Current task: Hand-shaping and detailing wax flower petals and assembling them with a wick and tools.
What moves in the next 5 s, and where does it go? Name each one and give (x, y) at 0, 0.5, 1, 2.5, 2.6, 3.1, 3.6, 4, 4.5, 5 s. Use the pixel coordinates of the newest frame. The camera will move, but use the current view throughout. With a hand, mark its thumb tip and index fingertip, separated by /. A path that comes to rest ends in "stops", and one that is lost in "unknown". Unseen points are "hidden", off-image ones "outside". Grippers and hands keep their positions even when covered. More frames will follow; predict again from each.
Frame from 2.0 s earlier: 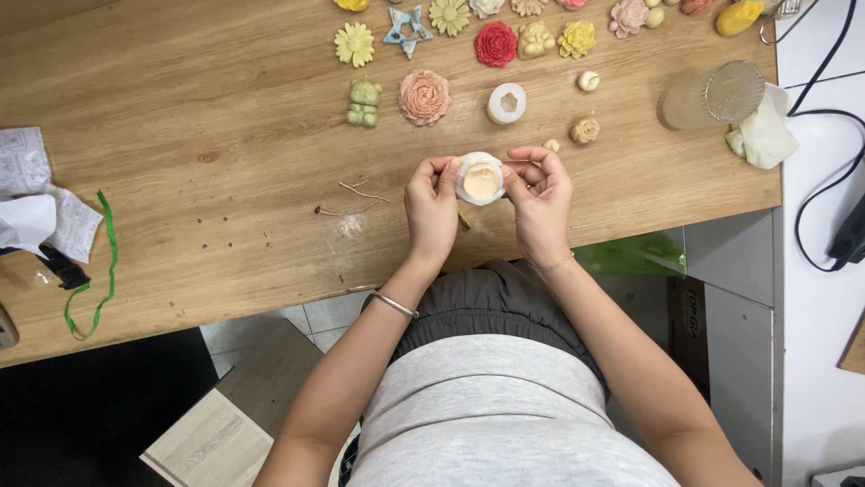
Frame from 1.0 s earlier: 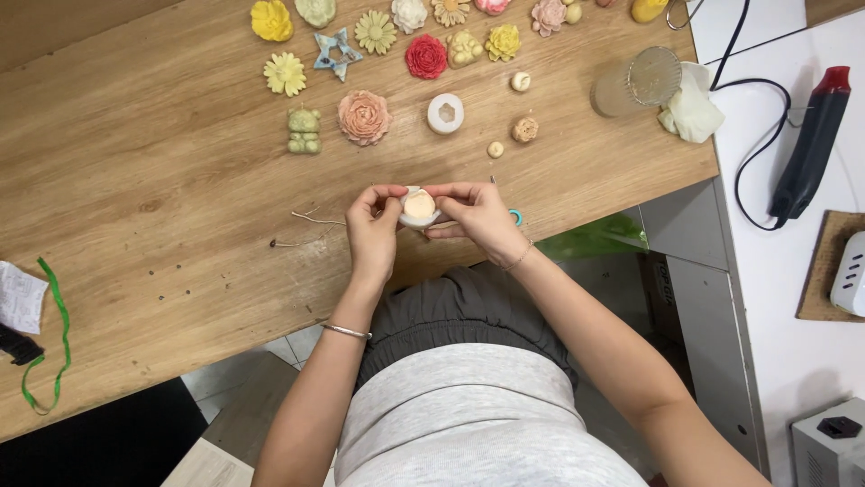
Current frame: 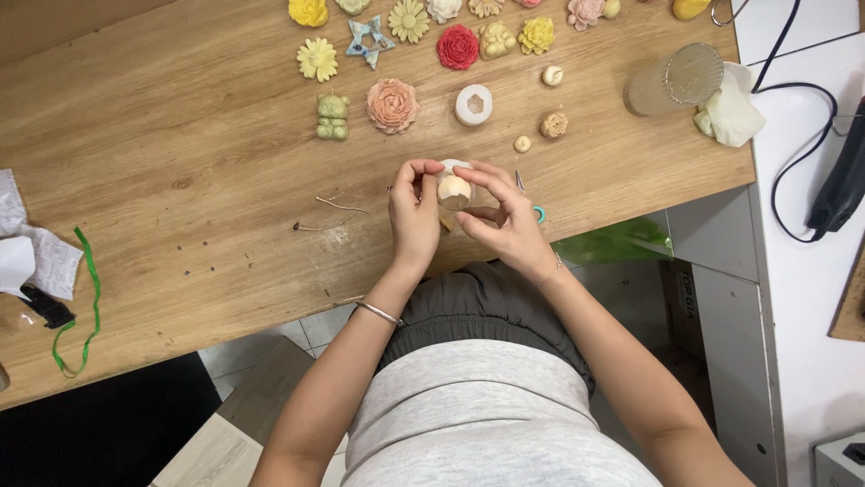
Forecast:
cream wax rose: (454, 189) (495, 188) (543, 190) (327, 242) (325, 246) (354, 221) (377, 229) (376, 232) stops
small translucent silicone mold: (454, 172) (456, 164) (433, 147) stops
wooden-handled awl: (445, 226) (445, 226) (445, 226) (412, 204) (417, 213) (481, 232) (408, 297) (395, 296) (398, 295) (388, 286)
left hand: (431, 171)/(437, 169) (442, 157)/(442, 154) (441, 138)/(421, 128) (349, 255)/(319, 222) (348, 256)/(319, 221) (381, 239)/(349, 194) (401, 245)/(371, 195) (401, 247)/(369, 199) (400, 247)/(371, 198) (403, 254)/(371, 205)
right hand: (461, 217)/(452, 175) (500, 204)/(506, 177) (539, 197)/(561, 175) (427, 231)/(421, 199) (430, 237)/(419, 212) (494, 217)/(510, 208) (446, 261)/(453, 255) (426, 260)/(433, 254) (425, 259)/(430, 258) (409, 253)/(417, 253)

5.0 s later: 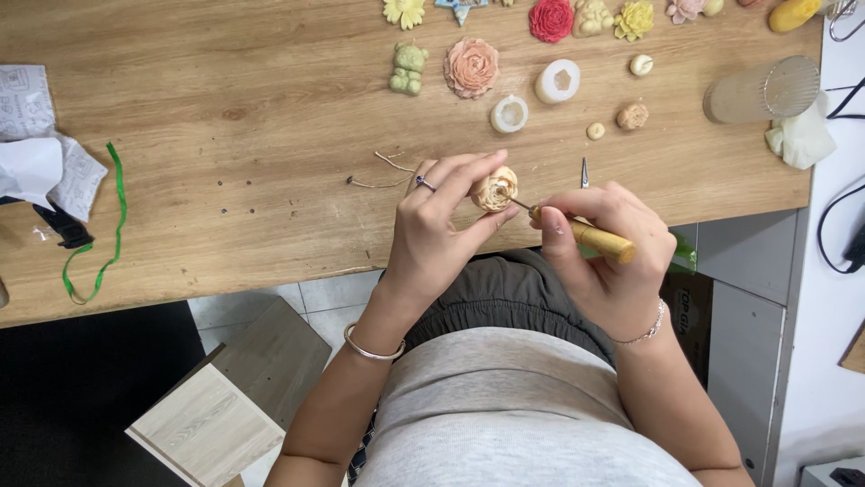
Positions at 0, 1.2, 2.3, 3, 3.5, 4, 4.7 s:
cream wax rose: (495, 188) (508, 196) (506, 209) (424, 174) (339, 182) (275, 197) (301, 189)
wooden-handled awl: (574, 229) (576, 205) (540, 219) (509, 168) (481, 172) (488, 148) (488, 148)
white candle wick: (396, 165) (396, 165) (396, 165) (396, 165) (396, 165) (396, 165) (419, 137)
left hand: (512, 212)/(501, 152) (522, 219)/(515, 160) (520, 231)/(512, 173) (417, 193)/(433, 158) (308, 184)/(352, 167) (243, 200)/(284, 181) (275, 190)/(309, 174)
right hand: (545, 207)/(553, 209) (550, 188)/(558, 189) (524, 201)/(533, 202) (514, 188)/(506, 174) (503, 193)/(492, 176) (407, 156)/(407, 144) (428, 136)/(418, 130)

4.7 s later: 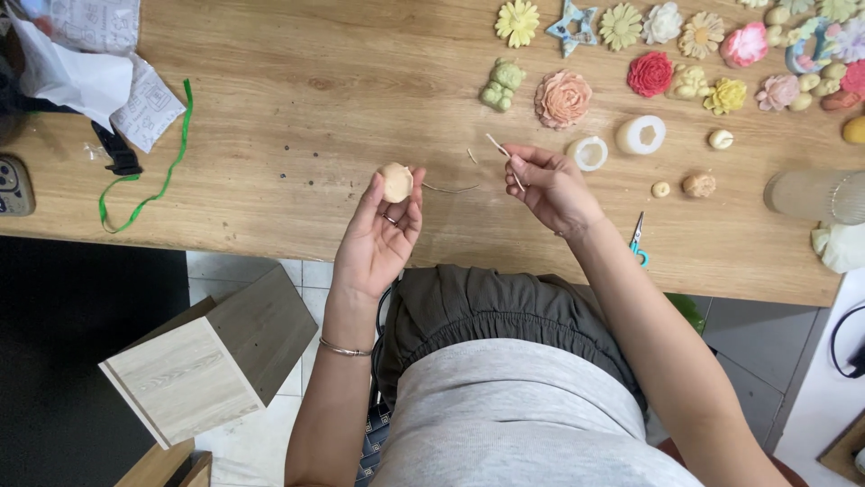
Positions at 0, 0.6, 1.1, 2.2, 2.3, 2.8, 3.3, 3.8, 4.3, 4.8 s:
cream wax rose: (395, 183) (550, 197) (600, 208) (621, 221) (622, 221) (628, 225) (655, 259) (663, 267) (664, 274) (666, 276)
white candle wick: (508, 158) (654, 220) (676, 260) (644, 247) (645, 247) (643, 253) hidden hidden hidden hidden
left hand: (373, 179)/(403, 170) (523, 187)/(564, 192) (570, 197)/(615, 196) (617, 239)/(625, 200) (618, 240)/(625, 198) (628, 251)/(633, 200) (664, 301)/(674, 222) (670, 305)/(688, 232) (667, 311)/(686, 240) (669, 314)/(694, 245)
right hand: (516, 160)/(506, 151) (640, 219)/(658, 214) (656, 242)/(687, 256) (640, 249)/(662, 248) (641, 249)/(661, 247) (639, 262)/(656, 248) (638, 271)/(636, 258) (634, 270)/(633, 260) (630, 273)/(634, 267) (629, 271)/(631, 260)

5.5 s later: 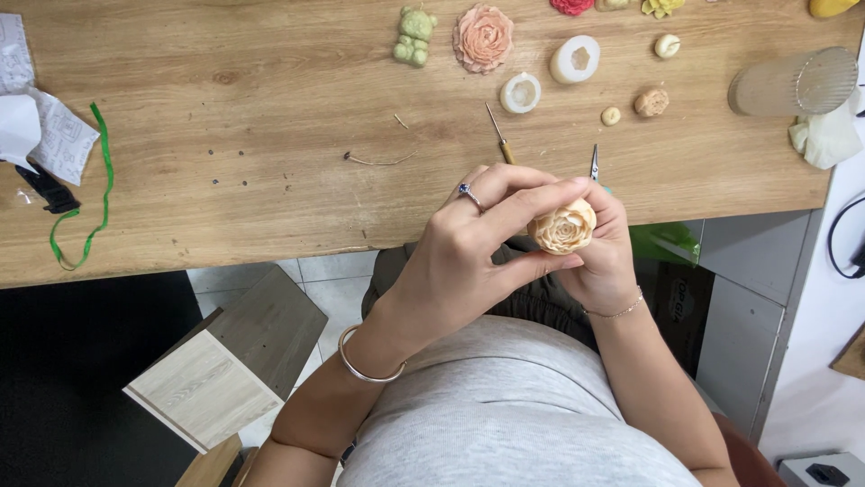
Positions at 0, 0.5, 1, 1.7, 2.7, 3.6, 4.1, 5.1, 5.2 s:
left hand: (574, 262)/(578, 190) (576, 258)/(577, 184) (579, 262)/(579, 182) (575, 261)/(578, 186) (581, 270)/(581, 188) (569, 262)/(569, 179) stops
right hand: (556, 222)/(556, 200) (560, 225)/(545, 187) (563, 225)/(544, 198) (564, 229)/(553, 196) (566, 230)/(552, 203) (607, 212)/(612, 182) (580, 225)/(595, 209) (570, 228)/(575, 211) (562, 233)/(569, 219)

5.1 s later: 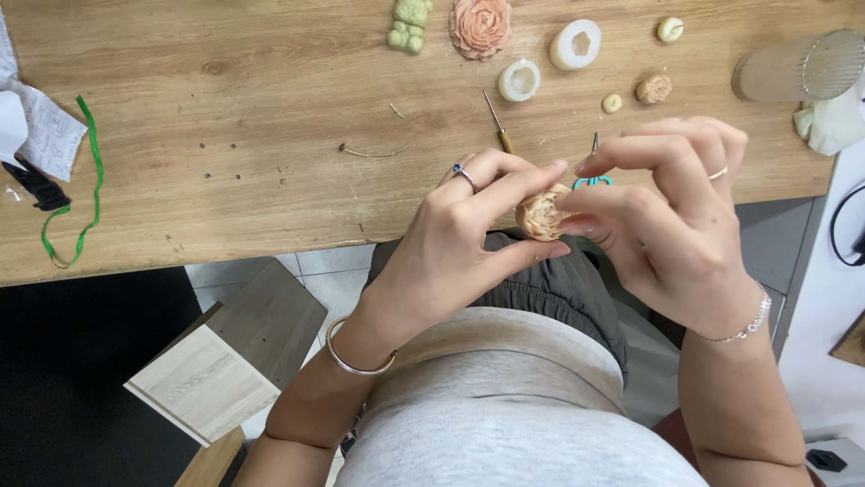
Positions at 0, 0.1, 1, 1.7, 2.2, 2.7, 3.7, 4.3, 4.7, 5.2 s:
cream wax rose: (545, 212) (544, 213) (552, 208) (546, 181) (540, 142) (507, 125) (510, 114) (581, 92) (601, 101) (583, 102)
white candle wick: hidden hidden hidden hidden (539, 169) (529, 152) (549, 133) (617, 110) (642, 126) (627, 128)
small teal scissors: (593, 170) (593, 170) (593, 170) (593, 170) (593, 170) (593, 170) (589, 195) (723, 177) (633, 207) (771, 175)
left hand: (562, 254)/(563, 163) (562, 254)/(563, 163) (567, 252)/(569, 158) (571, 223)/(535, 151) (509, 152)/(533, 142) (475, 118)/(516, 120) (478, 108)/(495, 103) (539, 100)/(542, 81) (554, 103)/(559, 84) (540, 91)/(544, 83)
right hand: (568, 213)/(572, 195) (560, 218)/(566, 204) (573, 201)/(590, 194) (545, 211)/(549, 173) (552, 188)/(556, 173) (593, 170)/(610, 166) (573, 203)/(564, 209) (561, 195)/(572, 173) (566, 208)/(576, 192) (548, 176)/(592, 150)

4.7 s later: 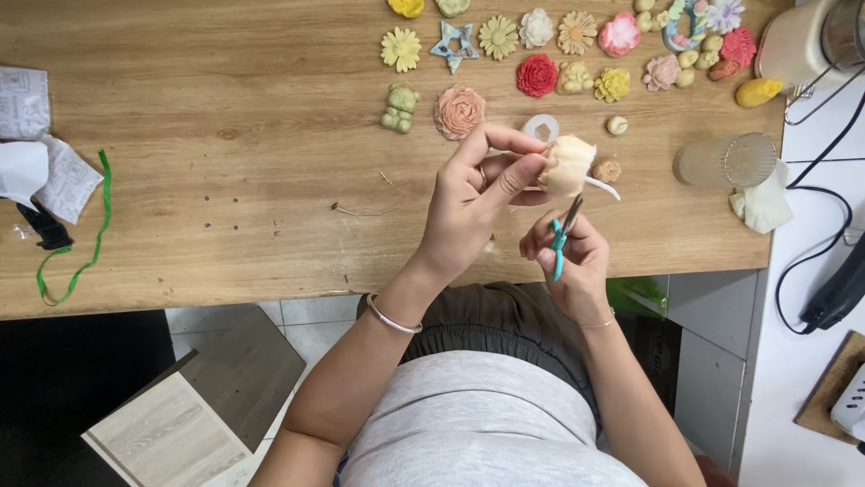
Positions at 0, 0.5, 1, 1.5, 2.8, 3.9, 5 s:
cream wax rose: (566, 165) (553, 165) (551, 166) (534, 171) (521, 192) (545, 202) (532, 199)
white candle wick: (601, 185) (595, 186) (601, 185) (581, 182) (719, 90) stops
small teal scissors: (562, 233) (596, 212) (600, 212) (571, 213) (552, 229) hidden (580, 214)
left hand: (529, 165)/(533, 150) (518, 155)/(522, 149) (524, 159)/(526, 153) (509, 163)/(511, 164) (507, 187)/(503, 185) (544, 204)/(546, 187) (542, 230)/(536, 156)
right hand: (545, 252)/(554, 239) (528, 224)/(565, 204) (527, 224)/(564, 218) (521, 230)/(553, 233) (550, 245)/(557, 239) (558, 217)/(545, 179) (556, 213)/(555, 186)

